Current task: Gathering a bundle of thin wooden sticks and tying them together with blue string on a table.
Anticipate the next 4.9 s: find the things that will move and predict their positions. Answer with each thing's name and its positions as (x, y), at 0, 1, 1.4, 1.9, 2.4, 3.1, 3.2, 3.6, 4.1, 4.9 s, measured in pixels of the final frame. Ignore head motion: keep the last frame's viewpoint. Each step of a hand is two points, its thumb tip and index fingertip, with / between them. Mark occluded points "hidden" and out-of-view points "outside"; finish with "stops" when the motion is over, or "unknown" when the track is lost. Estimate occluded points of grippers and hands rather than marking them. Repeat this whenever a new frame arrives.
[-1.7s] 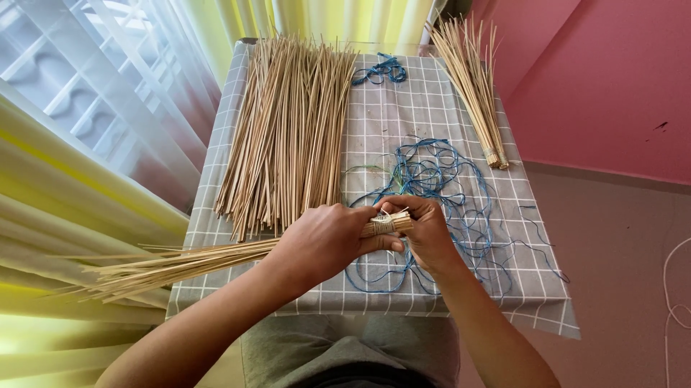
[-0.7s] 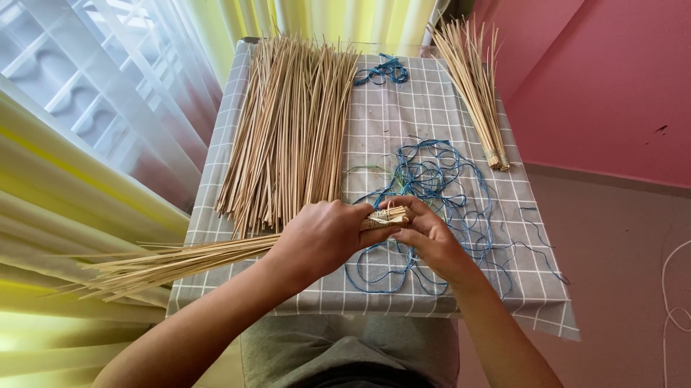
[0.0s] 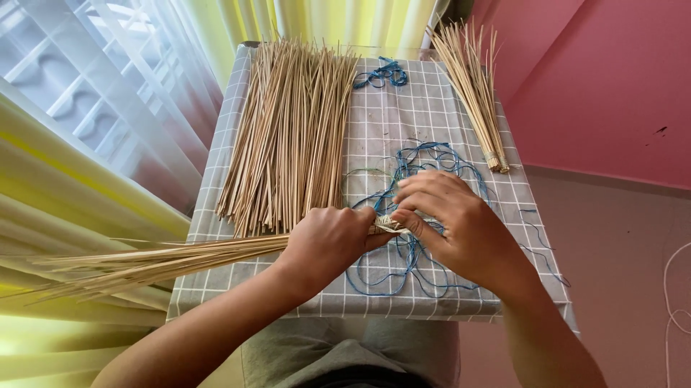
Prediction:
pale binding string: (387, 224) (378, 224) (381, 219) (389, 230) (383, 215) (385, 232) (388, 234) (381, 217) (379, 225) (366, 202)
left hand: (391, 238)/(358, 227) (372, 232)/(355, 225) (376, 231)/(353, 225) (392, 245)/(361, 237) (387, 231)/(361, 228) (389, 249)/(361, 243) (397, 255)/(368, 247) (388, 231)/(360, 228) (384, 245)/(354, 238) (377, 219)/(346, 220)
right hand: (396, 222)/(396, 212) (407, 252)/(382, 241) (429, 222)/(417, 222) (407, 200)/(392, 197) (388, 219)/(382, 215) (401, 216)/(392, 215) (397, 217)/(389, 216) (392, 229)/(386, 224) (396, 214)/(386, 212) (389, 238)/(378, 232)

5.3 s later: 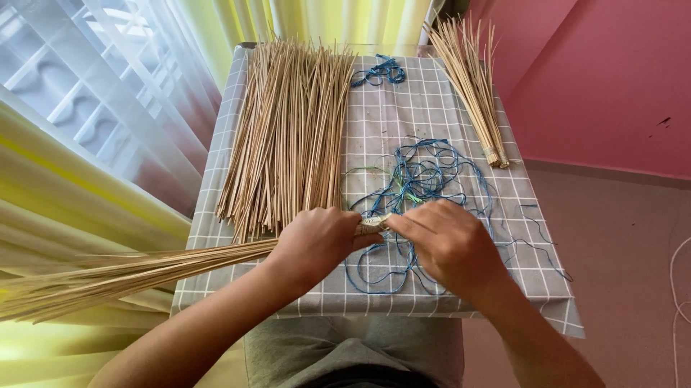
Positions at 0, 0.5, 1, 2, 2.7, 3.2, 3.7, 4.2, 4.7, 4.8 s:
bundle of thin wooden sticks: (232, 255) (244, 266) (254, 263) (299, 281) (301, 286) (325, 308) (343, 310) (350, 305) stops
pale binding string: (375, 224) (390, 239) (377, 205) (397, 201) (395, 200) (392, 212) (391, 229) (392, 227) stops
left hand: (379, 241)/(351, 240) (402, 258)/(366, 261) (392, 207)/(356, 241) (397, 193)/(371, 245) (394, 191)/(370, 240) (385, 196)/(381, 256) (372, 210)/(387, 261) (376, 220)/(376, 243) (384, 197)/(380, 218) (386, 199)/(379, 216)
right hand: (404, 224)/(386, 219) (384, 226)/(381, 232) (395, 218)/(388, 214) (419, 228)/(413, 209) (404, 221)/(404, 213) (392, 219)/(385, 220) (395, 225)/(393, 231) (401, 219)/(400, 226) (396, 215)/(396, 222) (394, 215)/(395, 222)

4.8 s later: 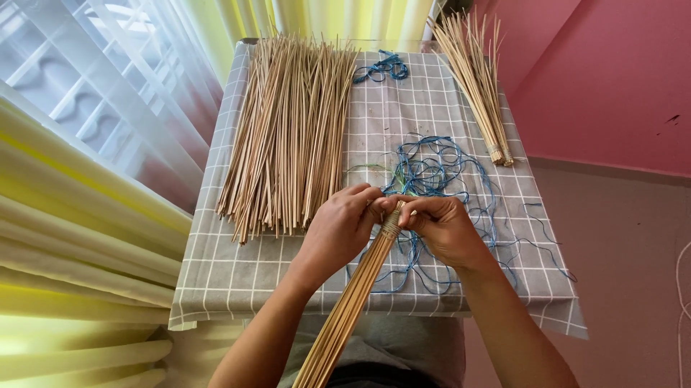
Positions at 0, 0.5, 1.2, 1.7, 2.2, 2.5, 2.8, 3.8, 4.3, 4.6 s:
left hand: (385, 199)/(378, 215) (380, 244)/(372, 210) (375, 219)/(376, 212) (370, 213)/(374, 222) (385, 222)/(383, 228) (380, 221)/(387, 221) (377, 218)/(385, 219) (382, 219)/(375, 218) (384, 226)/(381, 223) (386, 227)/(382, 222)
right hand: (394, 214)/(395, 221) (392, 216)/(391, 220) (392, 220)/(389, 223) (388, 221)/(387, 224) (389, 219)/(386, 212) (386, 217)/(384, 212) stops

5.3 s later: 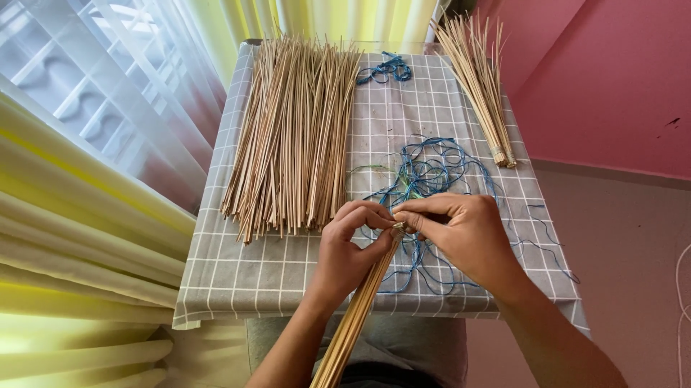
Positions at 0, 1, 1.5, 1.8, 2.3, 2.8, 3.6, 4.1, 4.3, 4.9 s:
pale binding string: (398, 228) (408, 234) (408, 235) (411, 231) (413, 231) (412, 231) (415, 233) (412, 233) (411, 229) (405, 229)
left hand: (395, 229)/(390, 230) (410, 241)/(402, 237) (415, 239)/(403, 239) (417, 239)/(404, 241) (412, 244)/(406, 241) (421, 242)/(408, 238) (422, 240)/(388, 223) (421, 240)/(392, 228) (415, 238)/(410, 219) (404, 235)/(392, 239)
right hand: (404, 214)/(398, 205) (400, 220)/(395, 217) (401, 226)/(393, 222) (425, 231)/(408, 216) (424, 238)/(414, 228) (428, 239)/(419, 230) (421, 237)/(428, 241) (425, 238)/(416, 231) (421, 239)/(415, 235) (412, 245)/(416, 232)

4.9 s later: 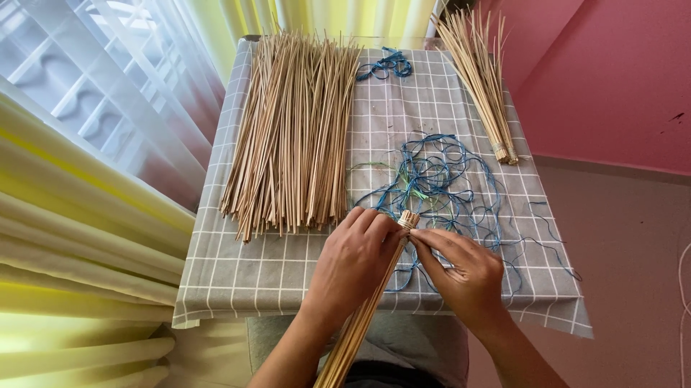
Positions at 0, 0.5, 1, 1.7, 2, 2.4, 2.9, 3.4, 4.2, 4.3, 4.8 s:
left hand: (405, 233)/(392, 237) (399, 217)/(397, 229) (399, 216)/(401, 224) (399, 229)/(399, 229) (399, 231)/(398, 232) (401, 232)/(397, 234) (402, 234)/(400, 235) stops
right hand: (413, 243)/(417, 230) (419, 242)/(415, 228) (401, 235)/(394, 233) (410, 219)/(405, 211) (415, 228)/(414, 211) (421, 237)/(418, 222) (413, 236)/(412, 220) (414, 234)/(411, 216) (411, 243)/(422, 242) (417, 242)/(422, 237) (431, 242)/(424, 234)

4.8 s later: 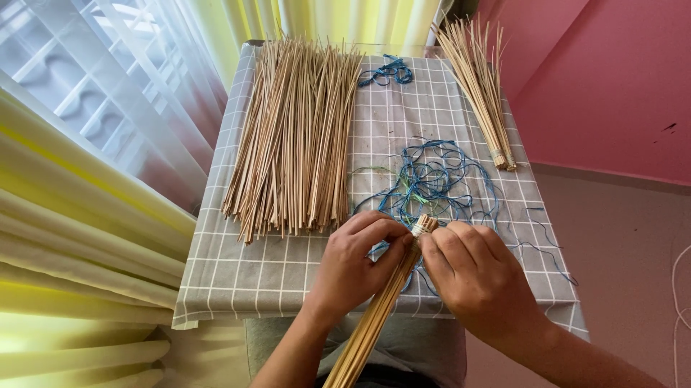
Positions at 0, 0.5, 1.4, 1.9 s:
bundle of thin wooden sticks: (379, 309) (385, 308) (328, 304) (323, 285)
pale binding string: (420, 232) (428, 236) (410, 220) (423, 208)
left hand: (406, 237)/(407, 237) (412, 245)/(413, 239) (400, 221)/(396, 219) (421, 217)/(402, 210)
right hand: (432, 244)/(426, 236) (432, 253)/(436, 243) (417, 231)/(414, 234) (440, 237)/(439, 236)

